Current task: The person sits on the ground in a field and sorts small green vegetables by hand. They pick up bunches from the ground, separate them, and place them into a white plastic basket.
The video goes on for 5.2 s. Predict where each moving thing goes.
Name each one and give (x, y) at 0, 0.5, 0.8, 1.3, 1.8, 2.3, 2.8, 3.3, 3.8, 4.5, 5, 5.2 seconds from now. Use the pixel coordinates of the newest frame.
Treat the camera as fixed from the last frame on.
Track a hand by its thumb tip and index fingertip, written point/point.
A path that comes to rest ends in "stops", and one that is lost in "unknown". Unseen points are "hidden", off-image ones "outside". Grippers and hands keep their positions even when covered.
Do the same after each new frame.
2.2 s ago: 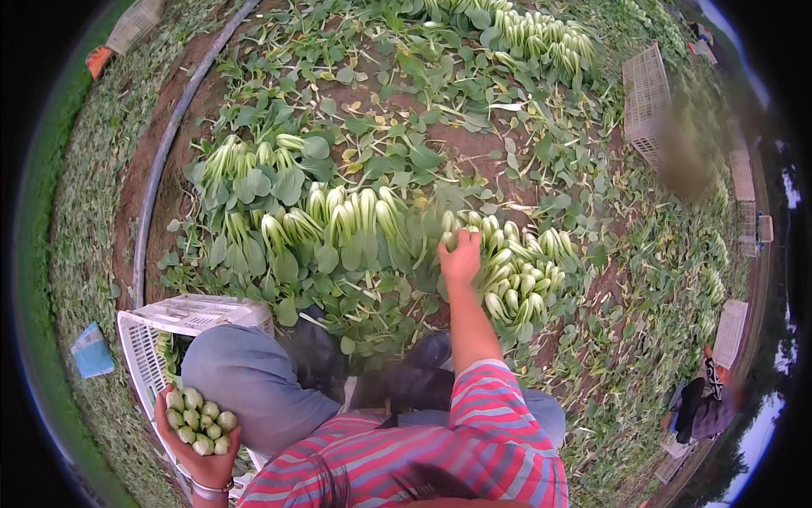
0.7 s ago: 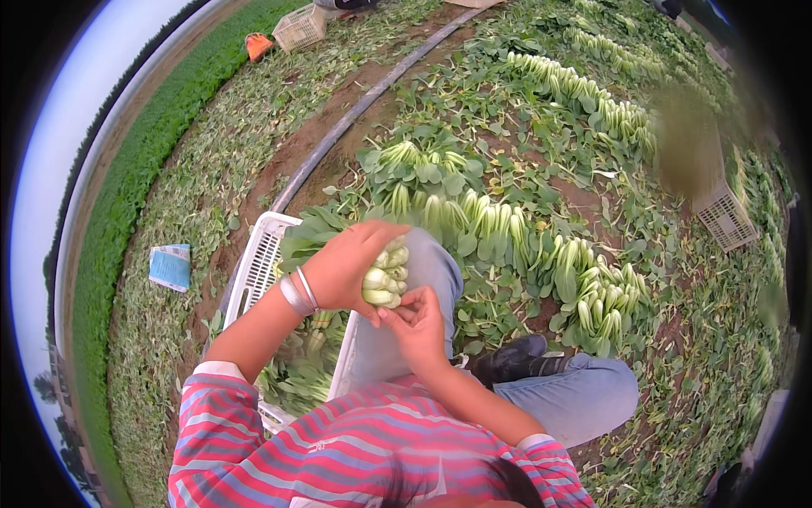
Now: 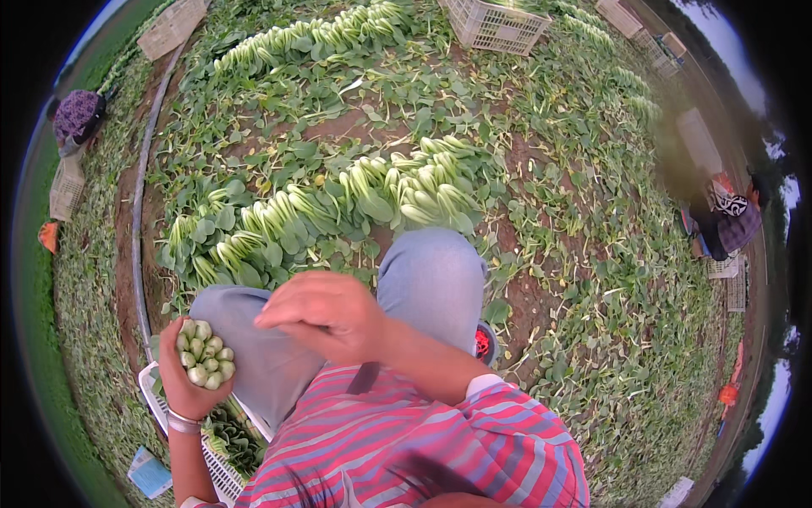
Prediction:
bunch of bok choy: (204, 353) (199, 344) (203, 332) (201, 326) (202, 326) (213, 355) (184, 360) (196, 361) (194, 375) (208, 390) (211, 447) (284, 456)
gray tub of red rubber bands: (482, 343) (470, 338) (481, 294) (478, 271) stops
red rubber band: hidden hidden hidden hidden (491, 255) (209, 263) (186, 341) (227, 332) (205, 364) (237, 390) (227, 446) (291, 451)
left hand: (226, 372)/(181, 319) (219, 361)/(164, 312) (223, 349)/(166, 299) (223, 344)/(164, 293) (229, 348)/(165, 292) (265, 353)/(194, 285) (241, 362)/(172, 299) (246, 363)/(167, 292) (253, 368)/(162, 299) (202, 368)/(184, 334) (237, 452)/(203, 425) (296, 468)/(282, 435)
right hand: (286, 328)/(273, 322) (481, 319)/(480, 319) (493, 266)/(491, 264) (476, 256)/(483, 257) (488, 251)/(491, 254) (219, 255)/(206, 241) (182, 337)/(186, 330) (268, 311)/(280, 353) (236, 361)/(232, 359) (231, 316)/(220, 321) (289, 303)/(293, 300) (313, 319)/(315, 314)

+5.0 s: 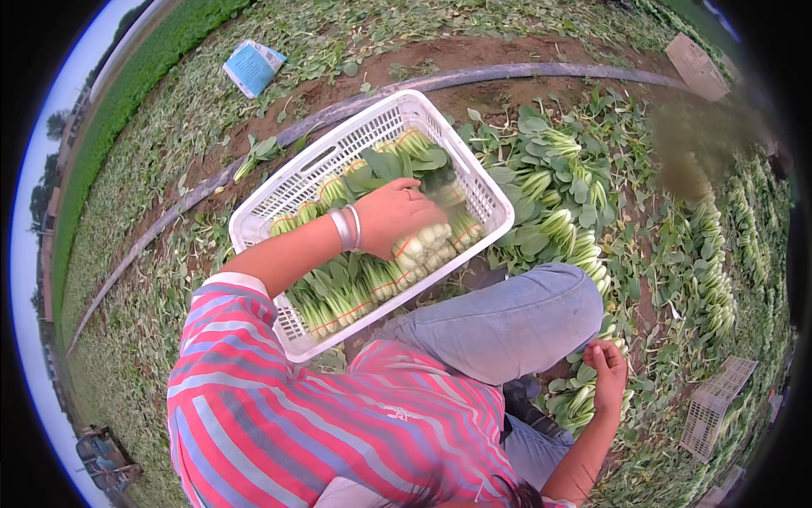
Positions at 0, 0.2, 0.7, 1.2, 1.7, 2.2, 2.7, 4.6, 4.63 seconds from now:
bunch of bok choy: (419, 231) (365, 285) (407, 260) hidden hidden hidden hidden hidden hidden
bunch of bok choy: hidden hidden hidden (623, 336) (592, 312) (597, 321) (609, 322) (602, 343) (603, 341)
red rubber band: (416, 250) (373, 293) hidden hidden hidden hidden hidden hidden hidden
left hand: (402, 258)/(447, 222) (350, 298)/(393, 283) (431, 254)/(441, 231) (616, 342)/(625, 323) (598, 326)/(597, 318) (600, 343)/(610, 314) (616, 336)/(626, 310) (599, 360)/(618, 332) (600, 359)/(618, 334)
right hand: (595, 345)/(591, 343) (568, 355)/(565, 350) (571, 352)/(572, 350) (613, 337)/(623, 340) (619, 320)/(627, 321) (602, 315)/(615, 317) (611, 341)/(622, 332) (609, 330)/(620, 334) (610, 327)/(620, 330)

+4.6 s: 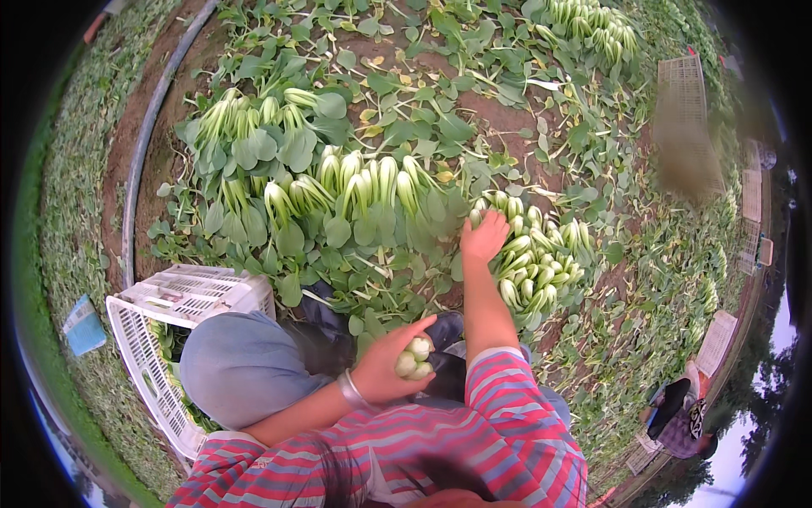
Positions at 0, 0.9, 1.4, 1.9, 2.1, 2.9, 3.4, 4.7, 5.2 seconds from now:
bunch of bok choy: (415, 358) (399, 396) outside outside outside (201, 441) (192, 426) (202, 475) (194, 467)
left hand: (432, 377)/(434, 320) (425, 420)/(438, 380) outside outside unknown
right hand: (466, 220)/(483, 212) (434, 383)/(458, 351) outside outside outside (415, 176)/(421, 164) (414, 176)/(422, 162) (255, 495)/(243, 474) (217, 478)/(219, 465)

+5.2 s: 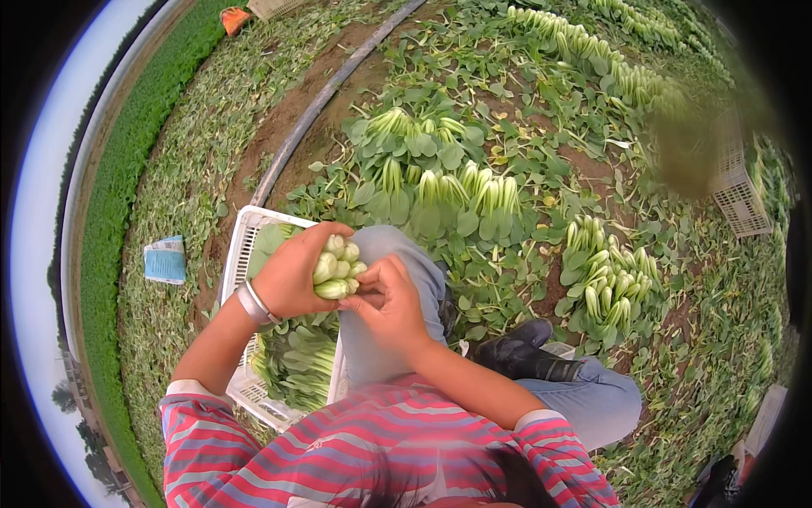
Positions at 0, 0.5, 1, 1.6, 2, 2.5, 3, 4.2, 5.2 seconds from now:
bunch of bok choy: (336, 268) (339, 273) (344, 259) (339, 284) (345, 306) (342, 300) (347, 291) (342, 274) (373, 286)
left hand: (347, 304)/(349, 231) (357, 292)/(331, 236) (358, 277)/(336, 223) (361, 291)/(318, 248) (385, 362)/(328, 269) (364, 357)/(330, 250) (371, 336)/(323, 239) (364, 306)/(320, 222) (363, 330)/(400, 229)
right hand: (344, 296)/(361, 280) (428, 179)/(439, 169) (488, 190)/(502, 184) (392, 334)/(392, 312) (352, 329)/(372, 317) (361, 336)/(375, 312) (347, 329)/(369, 311) (486, 190)/(496, 172) (370, 324)/(394, 305)

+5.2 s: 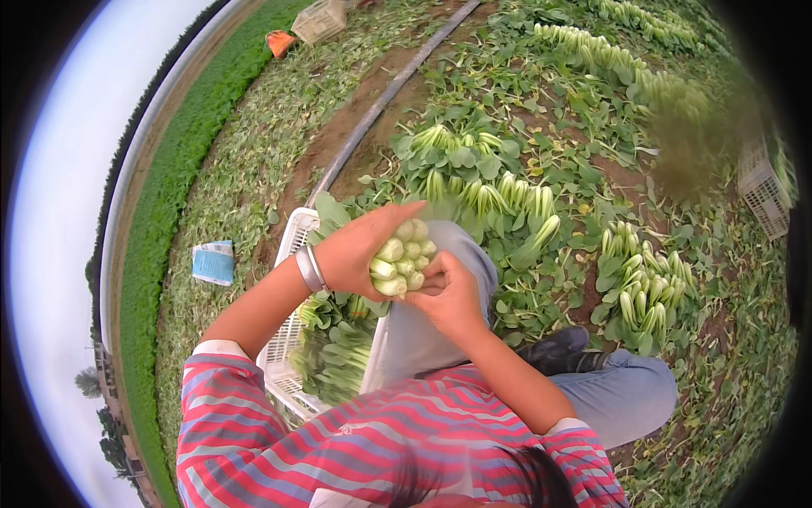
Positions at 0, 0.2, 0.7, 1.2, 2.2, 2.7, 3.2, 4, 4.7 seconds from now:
bunch of bok choy: (401, 258) (418, 267) (448, 272) (491, 252) (448, 246) (508, 270) (456, 310) (461, 278) (450, 315)
red rubber band: hidden hidden hidden hidden hidden (624, 231) (487, 262) (471, 285) (439, 330)
left hand: (393, 299)/(421, 205) (424, 302)/(425, 209) (462, 301)/(441, 204) (490, 287)/(497, 188) (468, 276)/(439, 176) (513, 298)/(523, 207) (470, 334)/(468, 249) (477, 311)/(455, 207) (444, 295)/(467, 251)
right hand: (399, 293)/(421, 278) (435, 303)/(445, 281) (484, 293)/(495, 266) (513, 301)/(515, 286) (617, 392)/(621, 395) (630, 241)/(629, 225) (492, 253)/(496, 248) (482, 328)/(481, 337) (478, 261)/(465, 249)

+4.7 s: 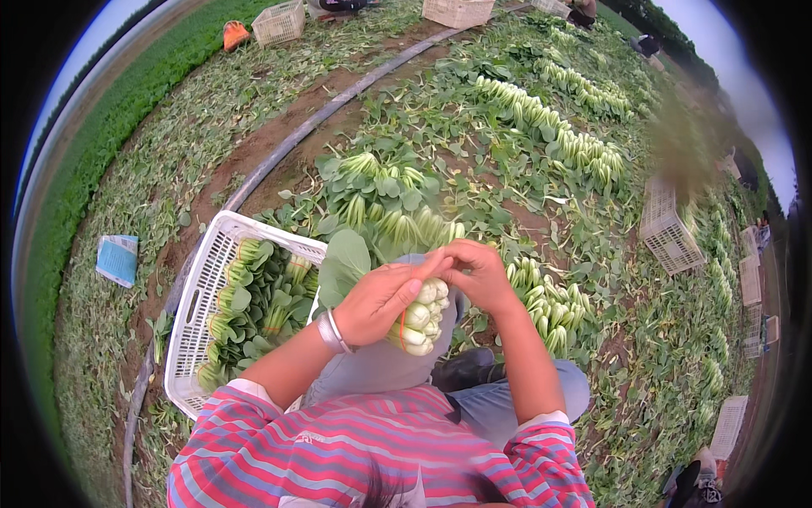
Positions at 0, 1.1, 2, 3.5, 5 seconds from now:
bunch of bok choy: (416, 314) (295, 349) hidden hidden hidden
small bunch of bok choy: hidden hidden (543, 315) (504, 300) (480, 313)
red rubber band: (403, 328) (301, 351) hidden hidden hidden
left hand: (424, 291)/(447, 254) (292, 362)/(304, 330) (478, 302)/(490, 279) (501, 308)/(518, 280) (487, 326)/(498, 302)
right hand: (439, 270)/(431, 256) (455, 327)/(454, 325) (527, 318)/(537, 311) (513, 301)/(515, 293) (443, 331)/(444, 319)

